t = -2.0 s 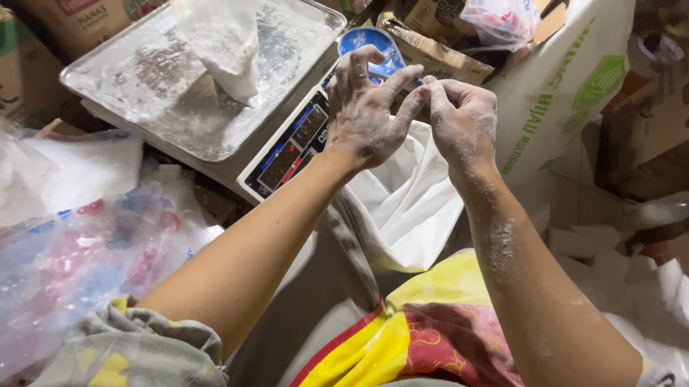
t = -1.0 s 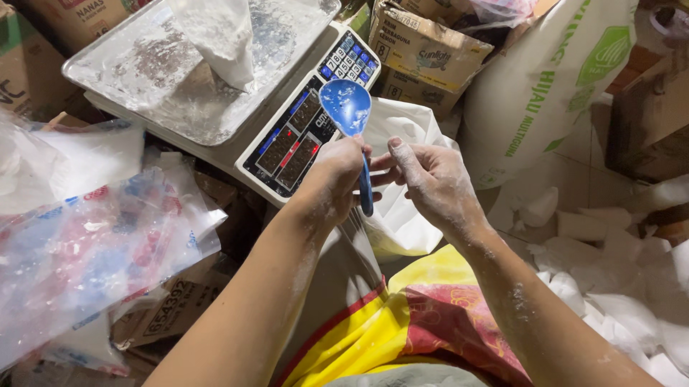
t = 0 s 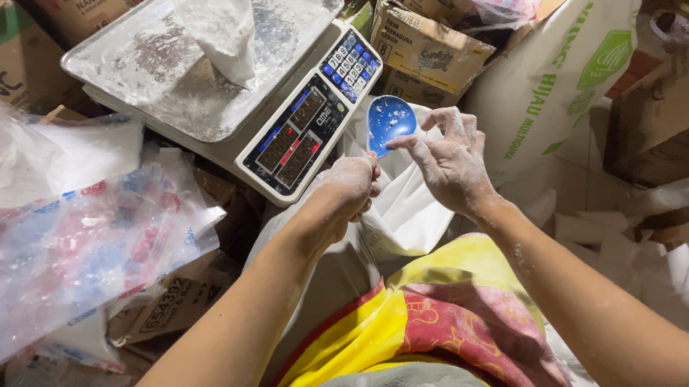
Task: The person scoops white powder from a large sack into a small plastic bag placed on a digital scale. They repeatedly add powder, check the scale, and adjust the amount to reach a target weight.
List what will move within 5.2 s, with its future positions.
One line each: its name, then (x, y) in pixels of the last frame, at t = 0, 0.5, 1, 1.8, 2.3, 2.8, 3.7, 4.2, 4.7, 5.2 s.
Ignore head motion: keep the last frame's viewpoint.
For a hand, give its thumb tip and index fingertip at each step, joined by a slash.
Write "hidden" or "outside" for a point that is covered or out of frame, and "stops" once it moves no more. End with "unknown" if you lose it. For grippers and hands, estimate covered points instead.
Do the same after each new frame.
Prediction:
blue plastic scoop: (384, 133) (383, 133) (387, 142) (393, 144) (399, 144) (392, 143) (383, 145) (377, 143) (377, 132) (373, 123)
left hand: (371, 155)/(376, 176) (368, 150)/(373, 173) (371, 156)/(373, 181) (375, 159)/(372, 185) (379, 165)/(375, 192) (375, 162)/(370, 191) (365, 161)/(366, 192) (359, 156)/(358, 188) (355, 152)/(354, 184) (354, 142)/(349, 177)
right hand: (410, 144)/(393, 150) (401, 157)/(376, 154) (416, 139)/(398, 139) (407, 137)/(389, 135) (401, 145)/(389, 138) (397, 147)/(382, 141) (391, 137)/(380, 133) (396, 140)/(383, 135) (388, 145)/(369, 151) (385, 143)/(365, 137)

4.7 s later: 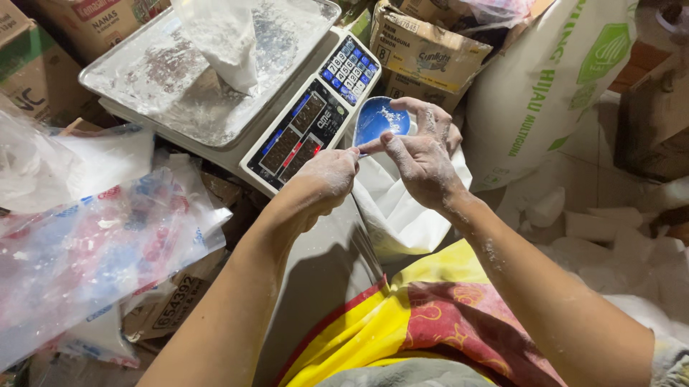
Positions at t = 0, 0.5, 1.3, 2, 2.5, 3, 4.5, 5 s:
blue plastic scoop: (374, 130) (370, 122) (376, 124) (335, 94) (348, 6) outside (466, 161) (406, 166)
white woven powder sack: (398, 196) (398, 196) (398, 196) (398, 196) (398, 196) (398, 196) (428, 158) (424, 150)
left hand: (354, 150)/(353, 180) (352, 141)/(349, 174) (356, 139)/(352, 172) (377, 106)/(388, 104) (347, 42)/(356, 49) (228, 5)/(185, 1) (405, 134)/(386, 127) (393, 152)/(361, 124)
right hand: (384, 141)/(366, 148) (381, 140)/(363, 136) (400, 127)/(384, 127) (386, 133)/(397, 100) (401, 18)/(390, 46) outside (472, 182)/(470, 189) (423, 186)/(420, 191)

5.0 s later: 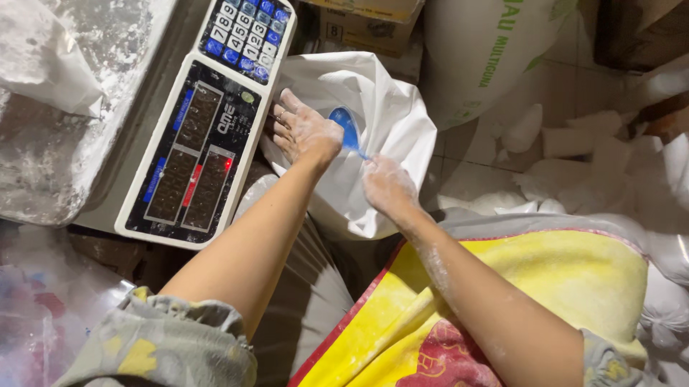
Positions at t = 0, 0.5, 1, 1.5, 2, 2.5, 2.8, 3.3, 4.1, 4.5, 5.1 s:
blue plastic scoop: (349, 138) (365, 165) (374, 194) (365, 155) (464, 112) (439, 120) (392, 129) (353, 140) (353, 134) (353, 128) (399, 124)
white woven powder sack: (361, 134) (353, 135) (358, 135) (414, 134) (479, 126) (466, 125) (474, 142) (497, 144) (538, 147) (544, 152) (454, 116)
left hand: (329, 124)/(279, 92) (312, 129)/(281, 106) (307, 122)/(285, 114) (372, 68)/(372, 69) (367, 106)/(356, 68) (387, 29)/(361, 25) (411, 16)/(381, 1) (398, 33)/(387, 31) (478, 50)/(459, 43) (483, 51)/(457, 62) (335, 20)/(345, 34)
right hand: (372, 162)/(371, 165) (379, 182)/(383, 186) (391, 214)/(391, 209) (402, 181)/(405, 177) (484, 129)/(490, 134) (459, 141)/(463, 141) (411, 145)/(412, 145) (370, 166)/(371, 156) (360, 158)/(360, 152) (366, 146)/(362, 141) (432, 145)/(422, 146)

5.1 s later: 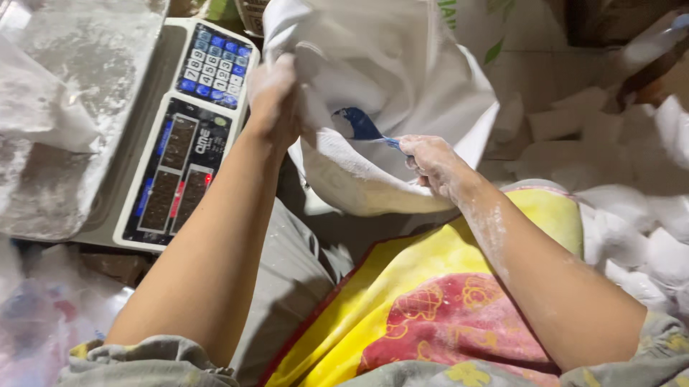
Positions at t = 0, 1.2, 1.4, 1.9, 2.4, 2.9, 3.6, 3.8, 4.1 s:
blue plastic scoop: (371, 132) (216, 41) outside outside outside outside (386, 72) (408, 113) (420, 128)
white woven powder sack: (382, 108) (348, 133) (350, 133) (349, 129) (346, 130) (343, 145) (342, 129) (348, 128) (349, 117)
left hand: (291, 54)/(304, 64) (303, 140)/(292, 137) (309, 141)/(292, 140) (310, 138)/(292, 136) (310, 138)/(292, 136) (312, 142)/(293, 142) (317, 151)/(299, 142) (311, 144)/(310, 129) (313, 128)/(315, 106)
right hand: (404, 146)/(397, 148) (278, 38)/(274, 49) outside outside unknown

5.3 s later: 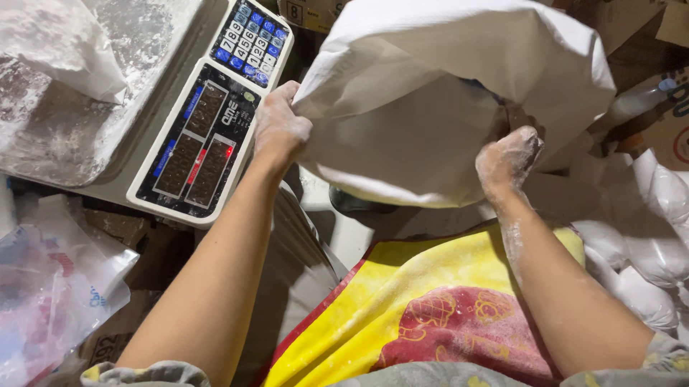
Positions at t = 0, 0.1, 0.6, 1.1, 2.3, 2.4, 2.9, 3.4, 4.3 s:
blue plastic scoop: (482, 89) (500, 93) (481, 57) (472, 92) (448, 83) (444, 96) (427, 133) (425, 122) (371, 137)
white woven powder sack: (447, 108) (451, 106) (454, 97) (428, 94) (425, 101) (405, 105) (382, 136) (380, 124) (386, 135)
left hand: (299, 124)/(311, 100) (308, 132)/(309, 101) (362, 100)/(335, 23) (341, 19)/(339, 21) (305, 58)/(326, 35) (302, 69)/(320, 44) (316, 96)/(305, 59) (325, 129)/(270, 103) (352, 56)/(363, 66)
right hand: (504, 121)/(504, 119) (501, 107)/(502, 102) (492, 95)/(491, 97) (496, 136)/(499, 133) (461, 130)/(472, 114) (458, 129)/(464, 124) (438, 152)/(440, 149) (434, 138)/(435, 134) (397, 150)/(396, 145)

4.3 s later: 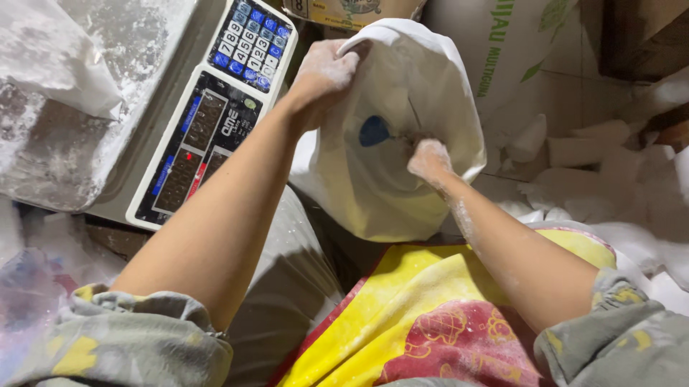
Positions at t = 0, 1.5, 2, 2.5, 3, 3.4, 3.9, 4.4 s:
blue plastic scoop: (382, 133) (351, 136) (352, 129) (364, 141) (351, 138) (364, 133) (405, 132) (402, 88)
white woven powder sack: (393, 131) (411, 138) (412, 135) (417, 130) (417, 135) (408, 125) (389, 110) (362, 123)
left hand: (356, 54)/(368, 63) (404, 26)/(402, 53) (402, 11)/(406, 32) (398, 2)/(408, 9) (423, 10)/(428, 32) (357, 16)/(375, 16) (319, 54)/(332, 50) (294, 67)/(303, 56)
right hand: (409, 146)/(408, 141) (370, 148)/(361, 153) (372, 149)/(363, 154) (381, 171)/(386, 171) (371, 156)/(365, 159) (392, 150)/(381, 154) (450, 147)/(438, 153) (462, 101)/(446, 113)

